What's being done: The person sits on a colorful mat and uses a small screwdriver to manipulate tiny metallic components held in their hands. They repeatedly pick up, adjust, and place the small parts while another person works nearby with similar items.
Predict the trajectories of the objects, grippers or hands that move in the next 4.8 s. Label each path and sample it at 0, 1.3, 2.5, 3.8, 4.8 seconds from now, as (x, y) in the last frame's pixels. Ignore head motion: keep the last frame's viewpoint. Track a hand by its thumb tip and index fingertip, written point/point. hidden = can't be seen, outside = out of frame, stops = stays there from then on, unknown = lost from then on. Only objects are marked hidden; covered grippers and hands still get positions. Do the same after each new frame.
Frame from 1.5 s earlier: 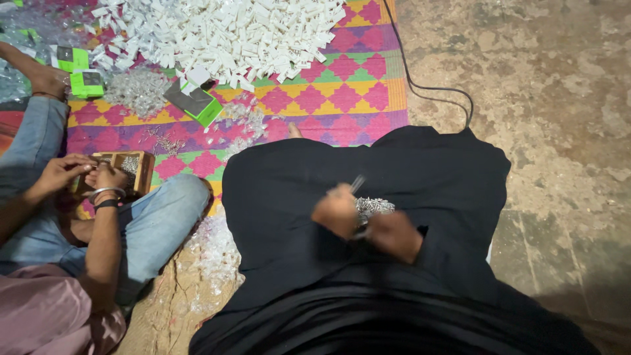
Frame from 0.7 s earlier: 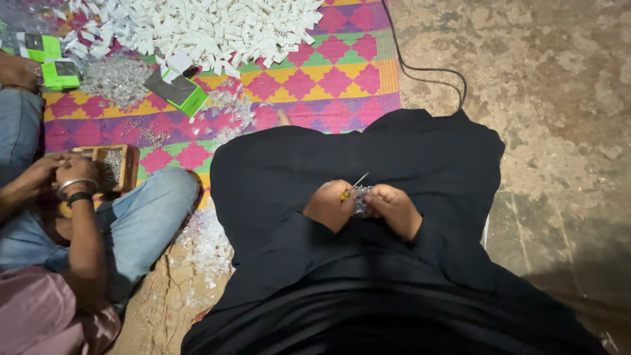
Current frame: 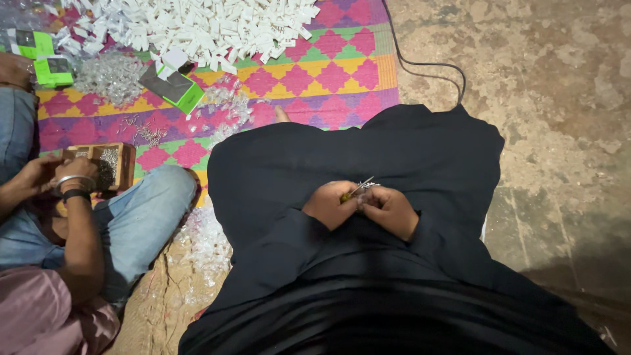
small yellow-handled screwdriver: (354, 190) (348, 183) (337, 186) (350, 191) (343, 190)
small clear plastic part with metal pins: (361, 199) (358, 197) (376, 188) (362, 196) (362, 198)
left hand: (358, 200)/(360, 195) (355, 192)/(354, 194) (331, 186)/(330, 187) (358, 194)/(356, 195) (353, 192)/(352, 193)
right hand: (361, 204)/(363, 206) (364, 201)/(362, 200) (378, 186)/(375, 187) (367, 198)/(363, 195) (366, 199)/(363, 197)

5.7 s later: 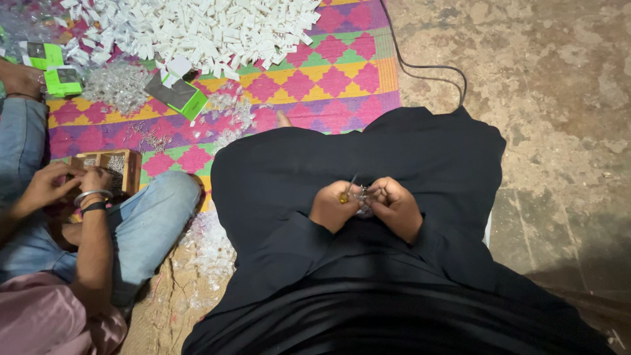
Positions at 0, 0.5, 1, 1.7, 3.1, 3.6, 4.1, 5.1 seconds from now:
small yellow-handled screwdriver: (348, 190) (352, 195) (354, 197) (362, 195) (357, 194) (351, 187) (350, 188) (302, 166)
small clear plastic part with metal pins: (362, 196) (360, 199) (363, 200) (376, 183) (366, 201) (362, 193) (362, 196) hidden
left hand: (357, 199)/(359, 195) (358, 197)/(355, 194) (361, 200)/(356, 191) (356, 203)/(363, 193) (367, 204)/(361, 196) (359, 196)/(356, 194) (341, 193)/(340, 193) (300, 175)/(297, 173)
right hand: (369, 201)/(370, 192) (366, 202)/(362, 199) (369, 198)/(364, 198) (378, 184)/(375, 185) (365, 208)/(361, 205) (365, 197)/(362, 200) (363, 206)/(364, 208) (374, 190)/(370, 183)

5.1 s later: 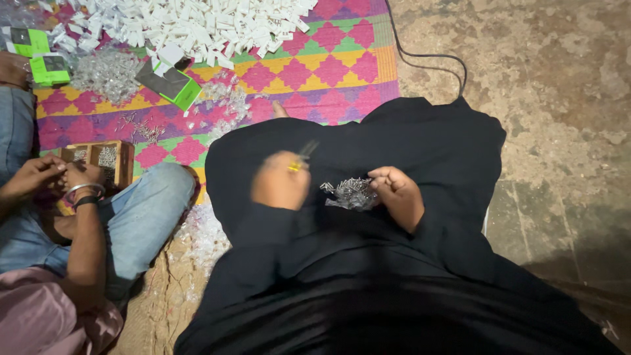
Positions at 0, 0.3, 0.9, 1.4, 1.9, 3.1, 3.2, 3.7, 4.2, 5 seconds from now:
small yellow-handled screwdriver: (301, 160) (177, 167) (336, 178) (346, 188) (345, 179) (360, 182) (358, 181) (360, 182) (354, 177) (344, 169)
small clear plastic part with metal pins: hidden hidden hidden hidden (360, 191) (369, 184) (370, 178) (381, 162) (360, 180) (361, 182)
left hand: (299, 169)/(296, 167) (205, 169)/(198, 162) (337, 191)/(337, 191) (343, 194)/(342, 192) (353, 190)/(356, 180) (362, 191)/(356, 185) (360, 188)/(355, 179) (356, 191)/(358, 179) (358, 189)/(354, 184) (349, 179)/(343, 174)
right hand: (374, 184)/(370, 176) (380, 177)/(376, 171) (397, 173)/(396, 165) (399, 171)/(397, 163) (365, 195)/(363, 192) (375, 181)/(369, 182) (378, 171)/(373, 173) (384, 160)/(381, 162) (366, 178)/(364, 176) (362, 187)/(360, 190)

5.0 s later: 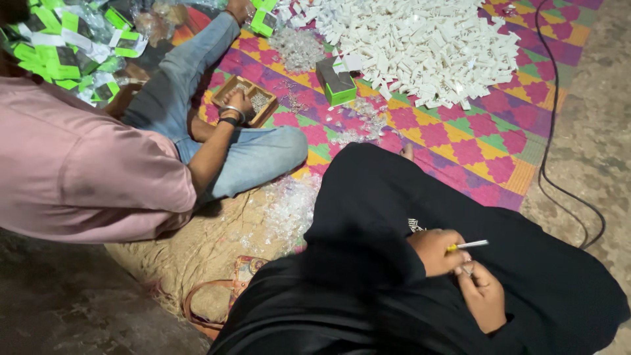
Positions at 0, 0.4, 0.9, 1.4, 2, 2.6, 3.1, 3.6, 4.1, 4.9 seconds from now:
small yellow-handled screwdriver: (462, 246) (463, 254) stops
left hand: (462, 257)/(457, 249) (463, 263)/(460, 256) (463, 266)/(458, 257) (462, 264)/(456, 255) (453, 264)/(452, 257) (454, 262)/(451, 255) (447, 257)/(445, 248) (454, 263)/(456, 257) (456, 263)/(453, 257) (459, 269)/(459, 258)

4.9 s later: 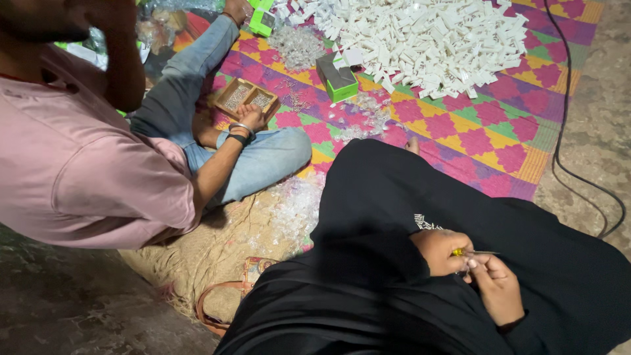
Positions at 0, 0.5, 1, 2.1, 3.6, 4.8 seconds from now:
small yellow-handled screwdriver: (467, 252) (466, 255) (449, 233) (443, 243) (464, 258) (465, 260)
left hand: (467, 264)/(466, 253) (466, 257)/(466, 254) (447, 226)/(446, 225) (438, 250)/(439, 249) (461, 264)/(457, 260) (459, 256)/(459, 256)
right hand: (473, 263)/(465, 258) (472, 263)/(466, 258) (468, 270)/(465, 274) (478, 279)/(475, 277) (464, 268)/(461, 266) (477, 258)/(475, 256)

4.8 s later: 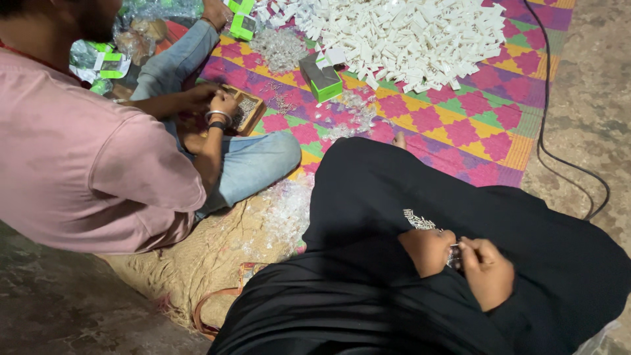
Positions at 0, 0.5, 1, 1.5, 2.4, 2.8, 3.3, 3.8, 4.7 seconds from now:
small yellow-handled screwdriver: (453, 246) (457, 241) (451, 234) (450, 243) (443, 228) (452, 247) (451, 242) (418, 206) (448, 251)
left hand: (447, 243)/(447, 242) (451, 244)/(450, 238) (452, 247)/(450, 234) (452, 252)/(449, 247) (444, 235)/(445, 231) (454, 253)/(453, 246) (454, 251)/(456, 246) (408, 205)/(408, 209) (441, 248)/(444, 246)
right hand: (465, 244)/(463, 241) (462, 248)/(458, 250) (459, 265)/(462, 268) (454, 260)/(450, 257) (459, 257)/(454, 256) (456, 259)/(451, 257) (456, 260)/(446, 260) (452, 265)/(446, 260) (469, 265)/(465, 259)

